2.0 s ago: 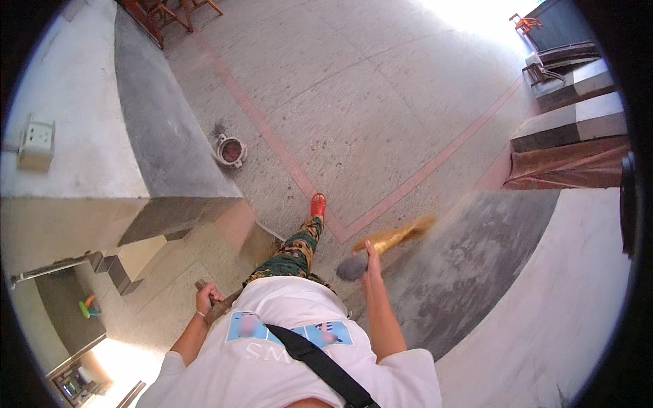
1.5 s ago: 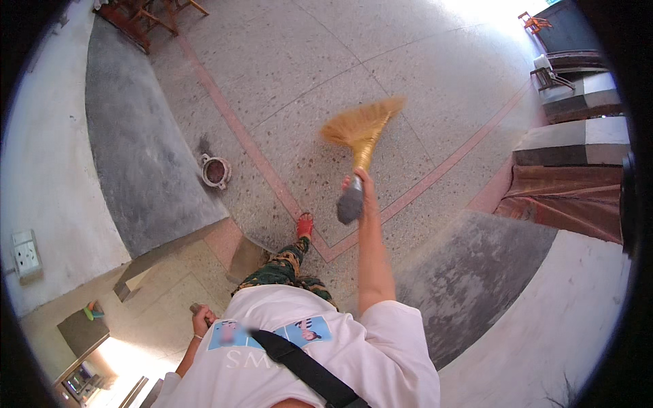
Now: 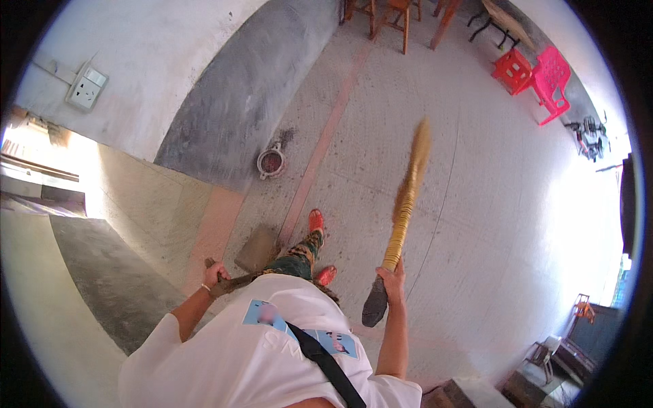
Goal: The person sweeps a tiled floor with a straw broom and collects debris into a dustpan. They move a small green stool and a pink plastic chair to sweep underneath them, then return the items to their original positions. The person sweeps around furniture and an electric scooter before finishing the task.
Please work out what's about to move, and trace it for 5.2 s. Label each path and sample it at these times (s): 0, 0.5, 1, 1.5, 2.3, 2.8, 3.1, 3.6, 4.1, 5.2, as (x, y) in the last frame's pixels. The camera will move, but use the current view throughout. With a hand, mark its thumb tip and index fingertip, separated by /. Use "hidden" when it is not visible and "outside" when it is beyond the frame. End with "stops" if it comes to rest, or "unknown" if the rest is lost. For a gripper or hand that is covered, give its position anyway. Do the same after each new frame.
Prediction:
straw broom: (407, 199) (327, 114) (333, 105) (338, 94) (329, 106) (341, 107) (330, 114) (325, 113) (327, 107) (303, 98)
long-handled dustpan: (258, 250) (260, 239) (260, 237) (272, 234) (270, 231) (262, 225) (262, 214) (271, 220) (273, 228) (267, 230)
left hand: (221, 262)/(220, 270) (227, 268)/(226, 274) (237, 267)/(239, 274) (251, 262)/(255, 269) (247, 269)/(249, 275) (234, 263)/(236, 271) (232, 262)/(232, 268) (242, 265)/(243, 271) (243, 268)/(245, 275) (235, 272)/(238, 280)
right hand: (380, 268)/(392, 255) (338, 157)/(339, 157) (351, 142)/(353, 138) (365, 127)/(367, 125) (371, 131)/(367, 127) (396, 133)/(388, 118) (399, 127)/(384, 119) (373, 119)/(367, 123) (369, 111)/(365, 115) (327, 119)/(325, 127)

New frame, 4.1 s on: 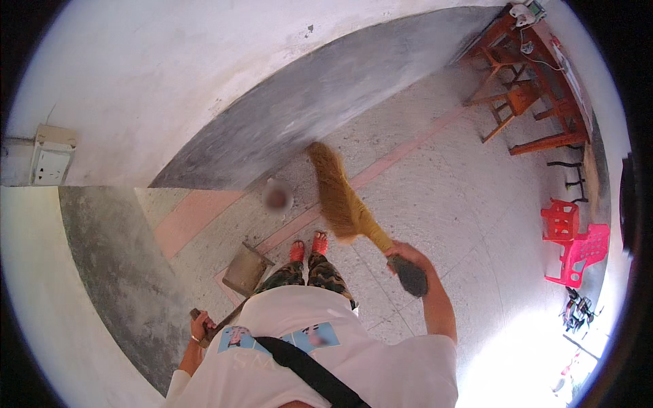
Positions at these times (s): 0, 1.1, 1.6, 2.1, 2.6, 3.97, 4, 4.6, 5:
straw broom: (355, 212) (339, 180) (346, 172) (401, 243) (374, 242) (409, 135) (417, 134) (431, 110) (443, 131)
long-handled dustpan: (246, 270) (242, 265) (242, 269) (239, 267) (244, 266) (291, 238) stops
left hand: (205, 311)/(204, 316) (197, 301)/(198, 308) (196, 303)/(196, 310) (197, 299)/(197, 305) (199, 297)/(198, 303) (269, 108)/(278, 93) (277, 76)/(289, 61) outside outside
right hand: (388, 253)/(383, 246) (347, 223)/(340, 227) (345, 201)/(339, 206) (394, 256)/(388, 255) (369, 274)/(361, 275) (391, 158)/(390, 157) (394, 158)/(395, 157) (414, 124)/(411, 125) (428, 144)/(423, 144)

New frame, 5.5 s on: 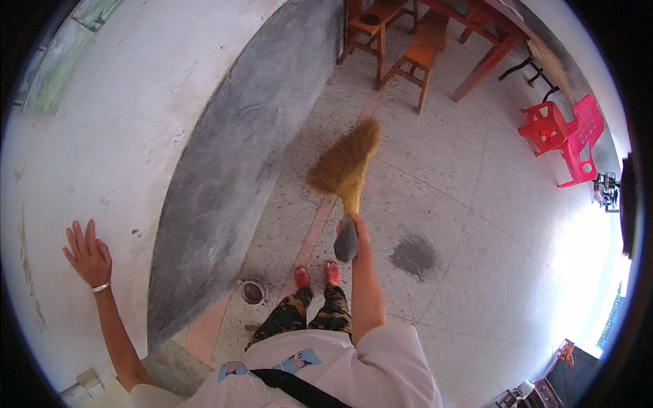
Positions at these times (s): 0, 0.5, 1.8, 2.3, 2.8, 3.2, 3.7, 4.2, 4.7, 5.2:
straw broom: (350, 184) (374, 183) (354, 114) (381, 128) (420, 241) (377, 211) (392, 250) (370, 232) (376, 231) (379, 237)
right hand: (353, 212)/(348, 215) (347, 225)/(349, 220) (343, 129)/(335, 134) (381, 152)/(374, 156) (409, 253)/(395, 254) (376, 244)/(366, 250) (387, 262)/(381, 265) (372, 253)/(363, 259) (382, 253)/(372, 258) (382, 261)/(374, 266)

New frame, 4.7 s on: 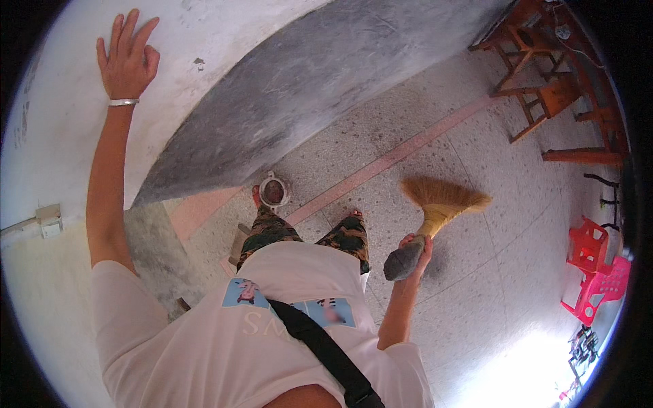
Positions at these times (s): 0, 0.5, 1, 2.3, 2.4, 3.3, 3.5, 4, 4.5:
straw broom: (438, 212) (436, 219) (434, 221) (368, 267) (363, 262) (349, 304) (368, 314) (360, 316) (421, 325)
long-handled dustpan: (240, 245) (240, 245) (240, 245) (240, 245) (240, 245) (247, 254) (247, 253) (244, 260) (292, 259)
left hand: (146, 43)/(157, 19) (147, 46)/(158, 18) (148, 40)/(158, 13) (213, 198)/(224, 190) (213, 208)/(220, 199) (186, 286)/(175, 275) (189, 286)/(183, 277) (201, 294)/(203, 297) (237, 327)/(234, 320)
right hand: (430, 236)/(418, 234) (424, 244)/(413, 243) (424, 248)/(412, 248) (348, 307)/(342, 304) (345, 302)/(339, 300) (341, 339)/(340, 336) (351, 346)/(351, 344) (339, 350)/(342, 346) (376, 364)/(391, 358)

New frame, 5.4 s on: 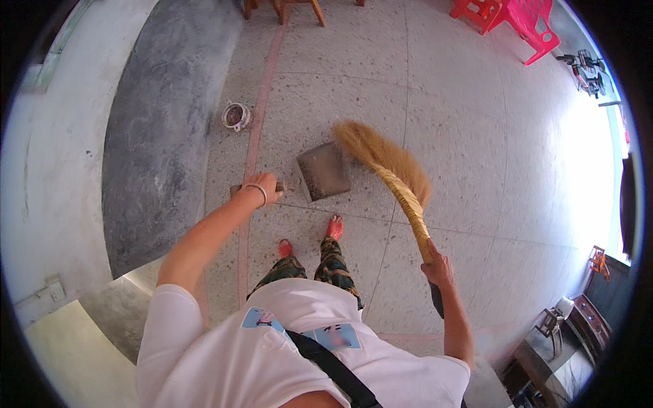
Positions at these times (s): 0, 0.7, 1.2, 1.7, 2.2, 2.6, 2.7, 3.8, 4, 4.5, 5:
straw broom: (400, 189) (405, 207) (379, 214) (390, 232) (351, 216) (368, 216) (369, 214) (352, 223) (362, 207) (348, 227) (349, 213)
long-handled dustpan: (323, 171) (326, 167) (320, 159) (319, 154) (315, 155) (314, 155) (314, 156) (302, 157) (298, 157) (291, 157) (283, 163)
left hand: (279, 194)/(269, 188) (290, 160)/(283, 151) (293, 143)/(290, 134) (299, 139)/(293, 131) (302, 135)/(294, 131) (286, 137)/(280, 132) (286, 139)/(279, 133) (270, 142)/(261, 134) (268, 141)/(259, 133) (257, 150)/(249, 141) (239, 172)/(234, 166)
right hand: (425, 269)/(432, 239) (406, 297)/(423, 270) (364, 290)/(386, 266) (348, 283)/(368, 271) (328, 292)/(342, 272) (334, 295)/(358, 274) (334, 280)/(355, 261) (316, 305)/(343, 285) (324, 275)/(351, 257) (315, 311)/(341, 292) (317, 303)/(338, 291)

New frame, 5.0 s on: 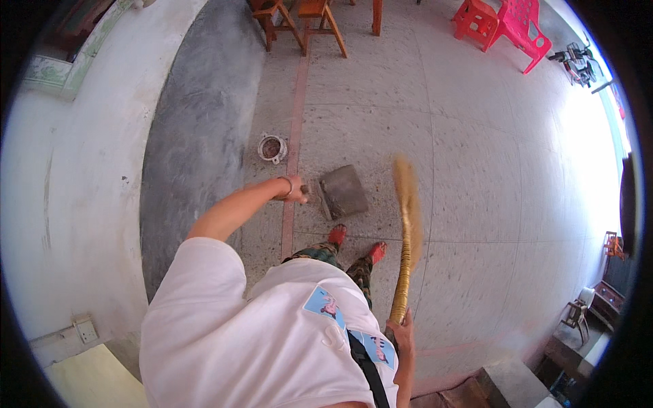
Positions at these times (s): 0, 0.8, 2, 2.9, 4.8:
straw broom: (408, 233) (412, 222) (426, 182) (400, 129) (396, 124)
long-handled dustpan: (343, 192) (330, 199) (269, 221) (259, 205) (259, 205)
left hand: (303, 202)/(295, 197) (281, 237)/(275, 242) (243, 247)/(245, 257) (215, 234)/(189, 237) (111, 127)/(90, 167)
right hand: (389, 320)/(405, 307) (398, 288)/(398, 285) (421, 219)/(422, 224) (374, 149)/(376, 157) (390, 149)/(390, 156)

